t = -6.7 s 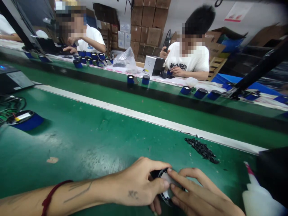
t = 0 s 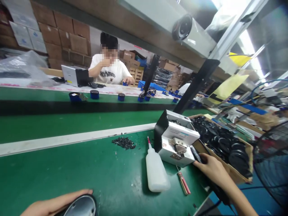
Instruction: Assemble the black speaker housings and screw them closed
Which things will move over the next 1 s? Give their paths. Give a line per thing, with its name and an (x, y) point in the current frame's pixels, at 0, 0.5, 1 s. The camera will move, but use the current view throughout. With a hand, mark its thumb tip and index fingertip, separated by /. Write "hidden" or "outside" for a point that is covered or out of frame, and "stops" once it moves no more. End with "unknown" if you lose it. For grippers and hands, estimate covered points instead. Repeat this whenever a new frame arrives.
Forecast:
black electric screwdriver: (208, 173) (214, 157) (226, 123)

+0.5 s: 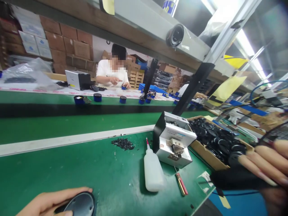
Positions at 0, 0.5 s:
black electric screwdriver: (208, 156) (214, 123)

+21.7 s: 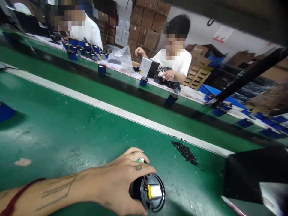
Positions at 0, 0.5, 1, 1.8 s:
round speaker housing with battery and circuit board: (150, 192) (160, 195) stops
left hand: (146, 213)/(154, 186) (152, 213)/(162, 158) (147, 183)/(152, 155) (144, 155)/(149, 152)

